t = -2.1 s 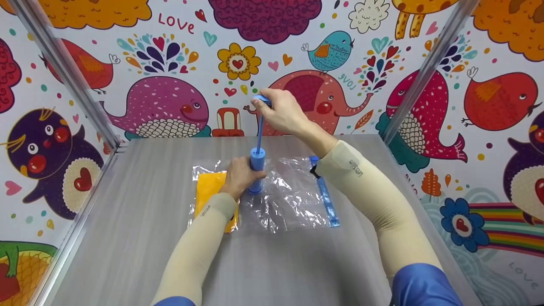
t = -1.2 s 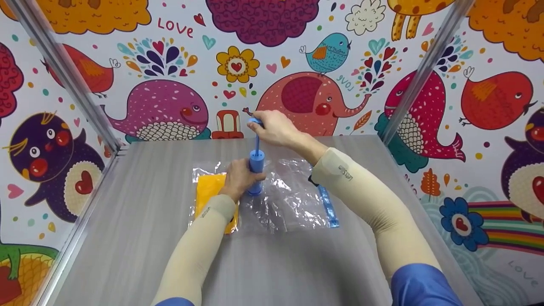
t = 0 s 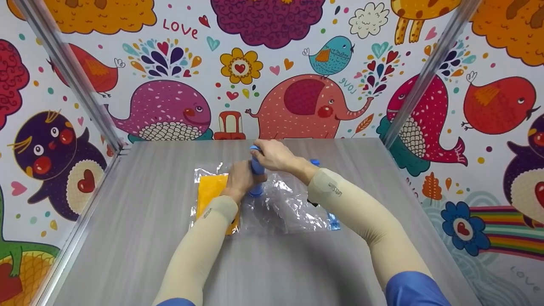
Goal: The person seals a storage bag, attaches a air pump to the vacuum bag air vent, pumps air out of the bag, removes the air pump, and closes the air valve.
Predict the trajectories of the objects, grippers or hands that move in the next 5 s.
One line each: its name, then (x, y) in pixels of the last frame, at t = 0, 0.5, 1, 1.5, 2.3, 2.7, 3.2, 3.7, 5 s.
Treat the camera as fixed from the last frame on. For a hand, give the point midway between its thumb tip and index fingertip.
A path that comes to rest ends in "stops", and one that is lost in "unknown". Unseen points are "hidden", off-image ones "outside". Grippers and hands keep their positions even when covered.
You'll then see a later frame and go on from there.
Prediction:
right hand: (253, 157) (254, 148) (256, 133) (253, 119) (253, 114) (256, 119) (255, 141) (257, 155) (258, 147)

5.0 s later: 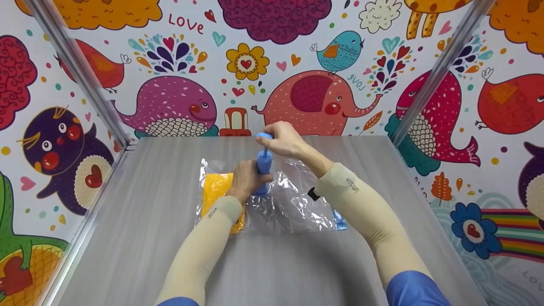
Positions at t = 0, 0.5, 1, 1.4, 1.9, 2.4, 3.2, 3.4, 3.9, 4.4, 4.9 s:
right hand: (264, 145) (260, 142) (260, 154) stops

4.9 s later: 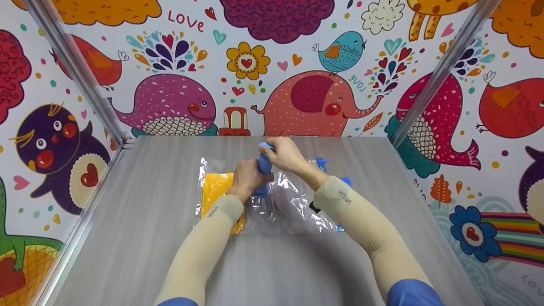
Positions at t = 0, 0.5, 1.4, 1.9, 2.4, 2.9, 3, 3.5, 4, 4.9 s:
left hand: (267, 176) (265, 175) (262, 175) (237, 191) (237, 199) stops

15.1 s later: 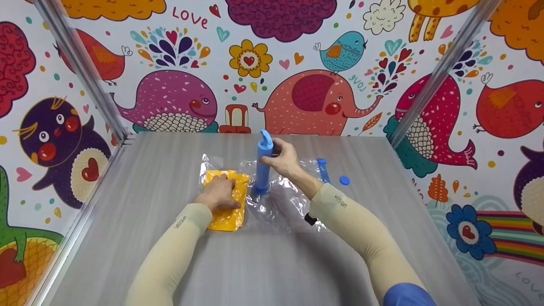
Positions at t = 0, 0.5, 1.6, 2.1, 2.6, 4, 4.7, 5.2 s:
blue hand air pump: (264, 162) (267, 154) (290, 145) (303, 145) (325, 148) (363, 158) (377, 164) (378, 165)
right hand: (261, 155) (265, 147) (289, 137) (304, 136) (326, 139) (367, 148) (382, 154) (381, 160)

